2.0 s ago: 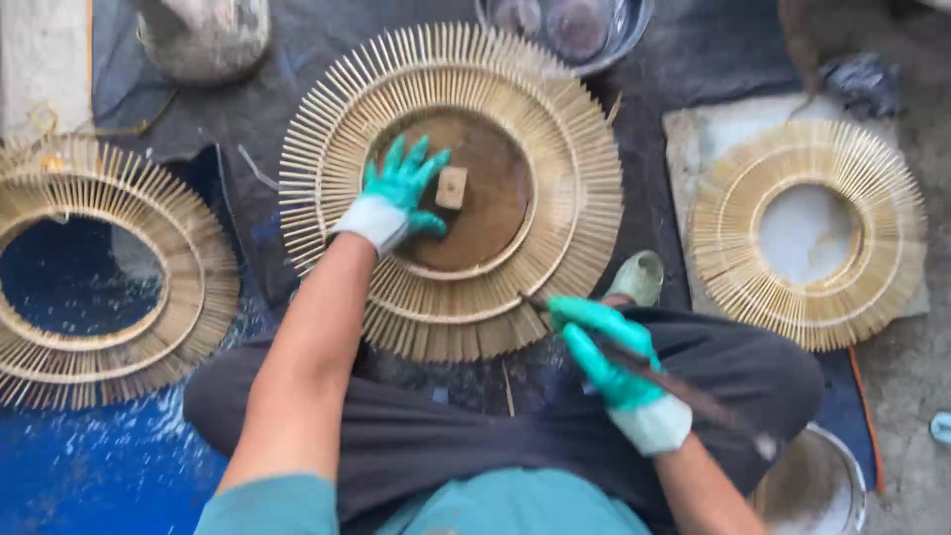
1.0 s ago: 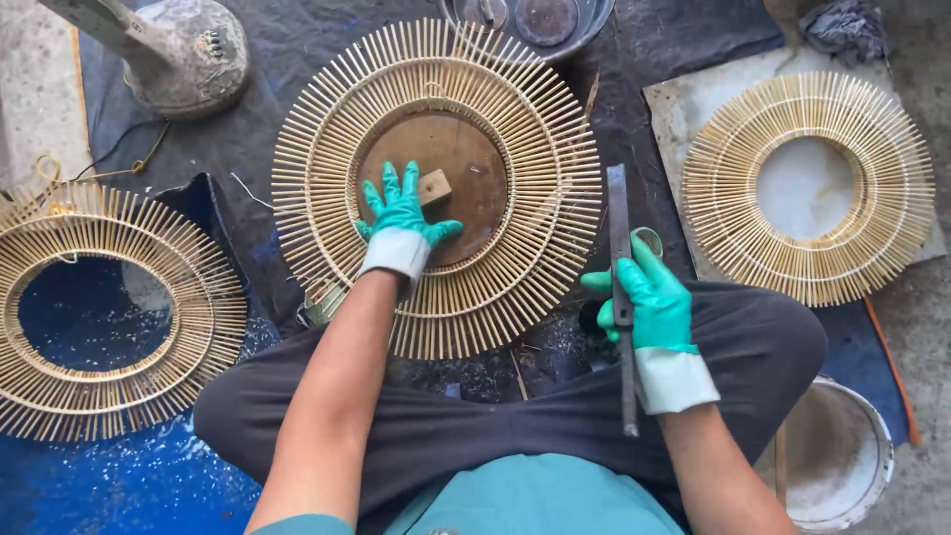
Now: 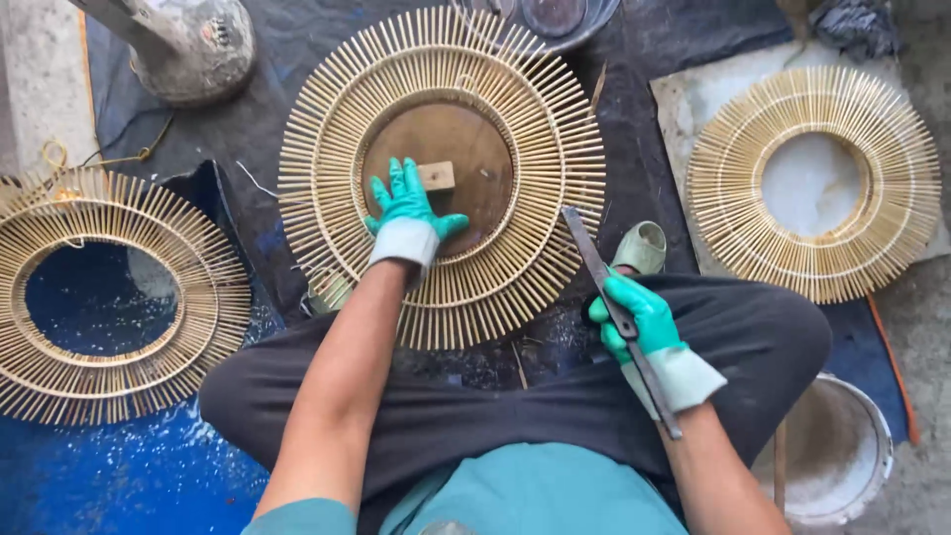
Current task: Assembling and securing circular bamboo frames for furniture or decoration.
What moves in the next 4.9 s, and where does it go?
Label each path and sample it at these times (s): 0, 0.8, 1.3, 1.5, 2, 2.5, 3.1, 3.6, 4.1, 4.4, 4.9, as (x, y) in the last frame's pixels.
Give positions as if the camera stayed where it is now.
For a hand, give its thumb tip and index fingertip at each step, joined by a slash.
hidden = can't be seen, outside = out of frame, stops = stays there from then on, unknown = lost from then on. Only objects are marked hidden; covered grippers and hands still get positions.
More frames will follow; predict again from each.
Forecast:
long dark knife: (623, 321) (620, 320) (617, 320) (623, 314) (619, 323) (616, 323) (615, 317) (684, 291) (663, 316) (661, 323) (648, 325)
left hand: (468, 234)/(410, 164) (462, 231)/(414, 165) (468, 228)/(412, 159) (465, 229)/(413, 158) (454, 231)/(416, 157) (457, 234)/(425, 159) (455, 233)/(432, 155) (462, 243)/(414, 163) (473, 229)/(412, 157) (463, 237)/(425, 153) (462, 237)/(422, 164)
right hand: (620, 289)/(602, 281) (622, 289)/(604, 279) (619, 276)/(604, 262) (620, 276)/(603, 265) (619, 283)/(602, 277) (615, 285)/(601, 272) (614, 282)/(596, 281) (676, 284)/(682, 245) (599, 279)/(592, 248) (588, 296)/(578, 268) (583, 306)/(572, 283)

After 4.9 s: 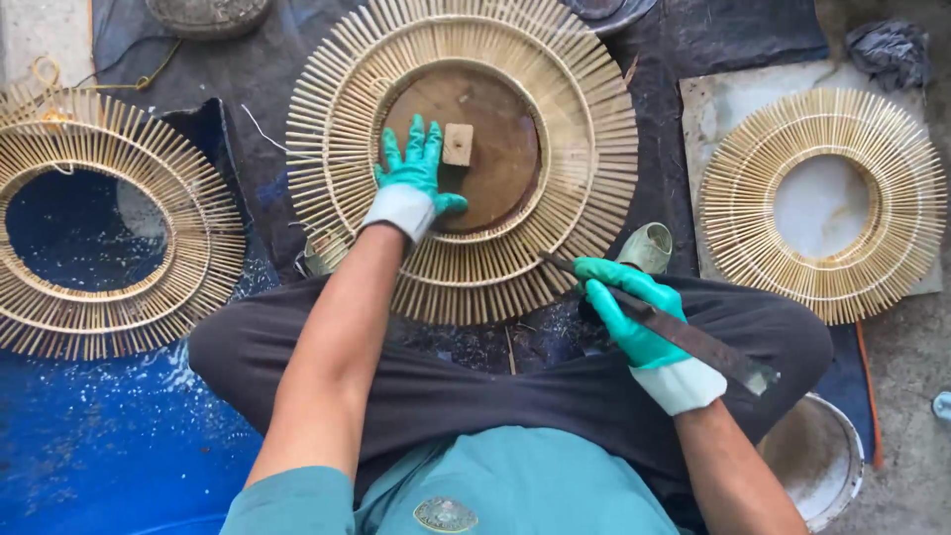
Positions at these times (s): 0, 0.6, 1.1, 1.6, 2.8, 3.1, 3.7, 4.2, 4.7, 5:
long dark knife: (658, 321) (656, 329) (631, 333) (655, 350) (660, 345) (648, 332) (663, 339) (679, 262) (616, 317) (614, 319)
left hand: (467, 213)/(432, 131) (466, 209)/(429, 127) (482, 204)/(430, 129) (460, 221)/(425, 140) (469, 222)/(429, 139) (466, 223)/(423, 139) (465, 225)/(423, 145) (462, 219)/(414, 165) (488, 216)/(434, 152) (486, 218)/(434, 151)
right hand: (592, 296)/(584, 271) (588, 293)/(582, 268) (562, 300)/(556, 274) (583, 302)/(581, 277) (591, 298)/(591, 270) (590, 301)/(588, 276) (590, 291)/(586, 269) (651, 252)/(658, 225) (613, 264)/(585, 254) (612, 266)/(584, 253)

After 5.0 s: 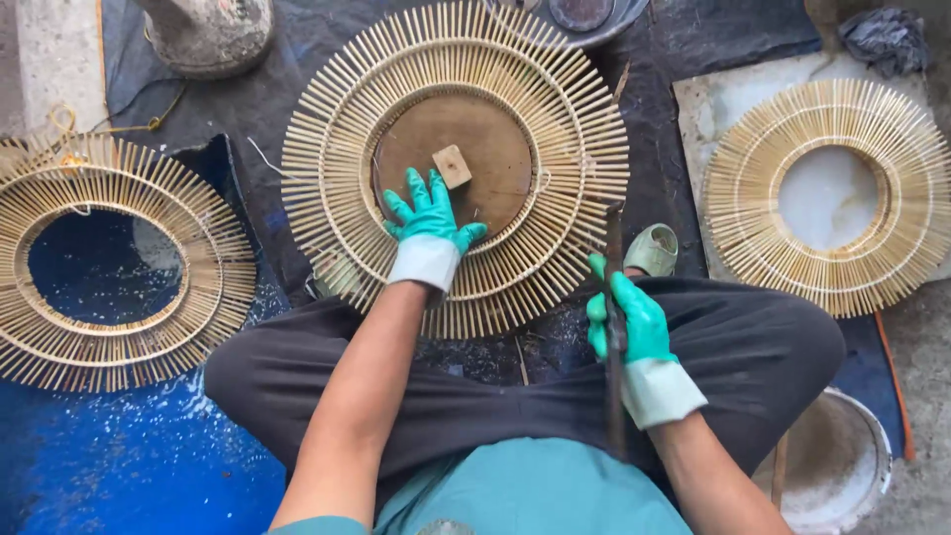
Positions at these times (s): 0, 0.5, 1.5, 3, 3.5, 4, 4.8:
round bamboo spoke frame on wooden disc: (455, 169) (455, 170) (454, 164) (437, 154) (441, 147) (443, 153) (437, 155)
long dark knife: (615, 330) (622, 334) (826, 372) (654, 160) (640, 153) (644, 148) (653, 135)
flat bamboo stick: (780, 471) (780, 471) hidden (645, 189) (626, 173) (632, 165) (636, 154)
left hand: (483, 232)/(430, 169) (457, 238)/(428, 164) (457, 229)/(422, 154) (458, 224)/(410, 169) (459, 218)/(413, 161) (459, 219)/(411, 149) (449, 217)/(409, 142)
right hand: (610, 277)/(582, 264) (625, 279)/(596, 263) (843, 328)/(793, 289) (631, 179)/(643, 197) (618, 169)/(632, 187) (625, 161)/(634, 179) (628, 151)/(636, 170)

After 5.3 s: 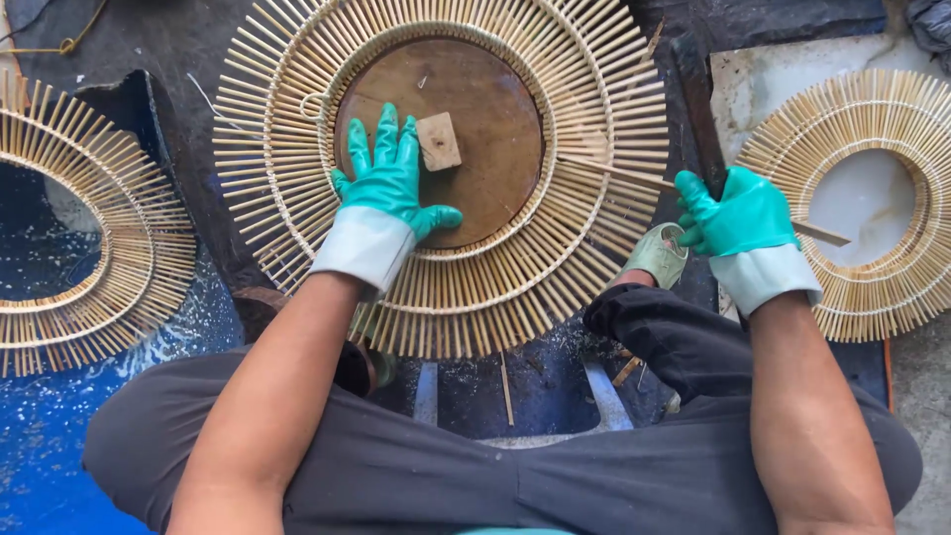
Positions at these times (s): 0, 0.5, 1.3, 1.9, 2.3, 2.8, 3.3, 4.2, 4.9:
long dark knife: (710, 158) (733, 168) (695, 166) (753, 228) (722, 347) (721, 382) (739, 389) (737, 345) (700, 212)
flat bamboo stick: (701, 198) (719, 200) (688, 205) (689, 178) (601, 308) (571, 324) (580, 322) (616, 274) (662, 240)
left hand: (459, 224)/(407, 118) (454, 211)/(407, 114) (444, 219)/(409, 114) (441, 207)/(398, 104) (450, 213)/(393, 105) (450, 212)/(395, 104) (446, 220)/(396, 115) (448, 225)/(406, 120) (458, 226)/(401, 121)
right hand: (681, 179)/(686, 199) (699, 179)/(706, 201) (666, 192)/(676, 214) (729, 177)/(710, 191) (646, 279)/(620, 258) (614, 299)/(593, 287) (621, 301)/(602, 292) (633, 275)/(624, 261) (644, 217)/(653, 232)

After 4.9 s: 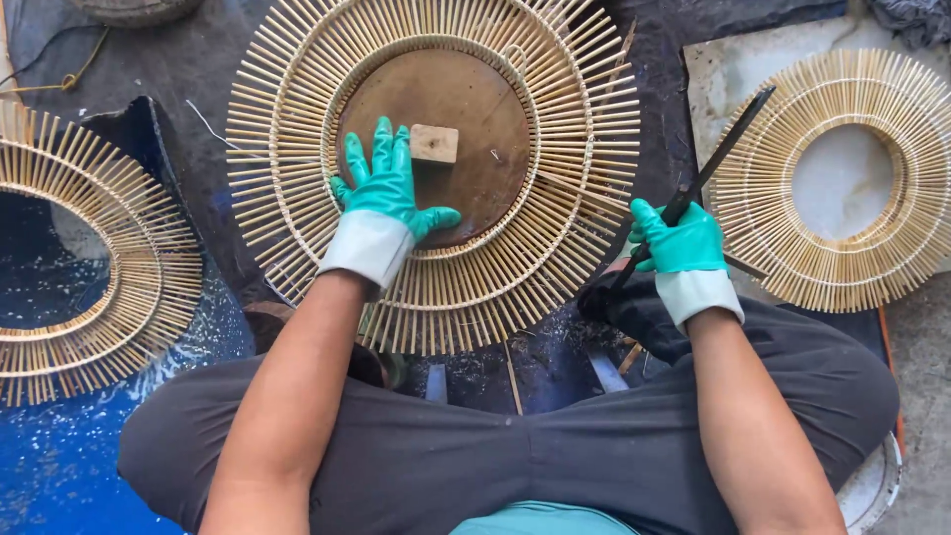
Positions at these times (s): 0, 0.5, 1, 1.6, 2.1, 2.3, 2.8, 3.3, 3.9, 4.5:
long dark knife: (688, 196) (772, 240) (747, 288) (725, 212) (678, 209) (706, 207) (687, 193) (764, 242) (768, 280) (753, 276)
flat bamboo stick: (654, 226) (628, 240) (598, 254) (660, 229) (637, 231) (669, 235) (663, 225) (629, 237) (607, 273) (611, 245)
left hand: (457, 224)/(397, 129) (454, 224)/(394, 130) (452, 216)/(395, 122) (456, 217)/(388, 127) (456, 219)/(385, 128) (437, 225)/(389, 131) (452, 226)/(399, 126) (445, 220)/(397, 125) (443, 221)/(400, 121) (437, 225)/(405, 125)
right hand: (635, 204)/(644, 219) (673, 216)/(656, 217) (624, 235)/(611, 229) (659, 216)/(666, 227) (623, 221)/(631, 230) (645, 214)/(656, 224) (634, 207)/(647, 224) (671, 216)/(654, 212) (642, 249)/(629, 244) (636, 246)/(620, 237)

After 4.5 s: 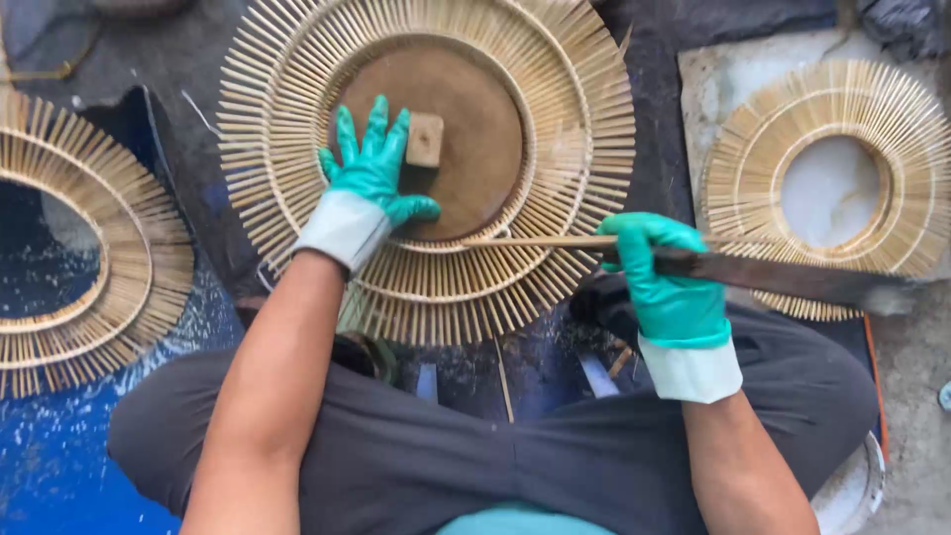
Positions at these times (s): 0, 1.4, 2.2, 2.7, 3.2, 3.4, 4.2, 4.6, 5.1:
long dark knife: (750, 273) (687, 243) (635, 342) (627, 329) (638, 333) (630, 380) (712, 195) (680, 252) (645, 324)
flat bamboo stick: (609, 241) (660, 207) (631, 299) (638, 284) (651, 291) (635, 321) (686, 213) (652, 229) (633, 275)
left hand: (434, 220)/(403, 118) (439, 223)/(399, 118) (444, 221)/(399, 113) (454, 216)/(390, 113) (456, 213)/(395, 111) (466, 209)/(390, 117) (450, 214)/(396, 117) (446, 212)/(396, 112) (436, 215)/(399, 117)
right hand: (635, 243)/(618, 233) (676, 206)/(666, 209) (629, 283)/(579, 282) (644, 274)/(596, 265) (643, 276)/(590, 270) (624, 303)/(571, 304) (669, 201)/(704, 173) (680, 210)/(657, 203) (642, 270)/(597, 272)

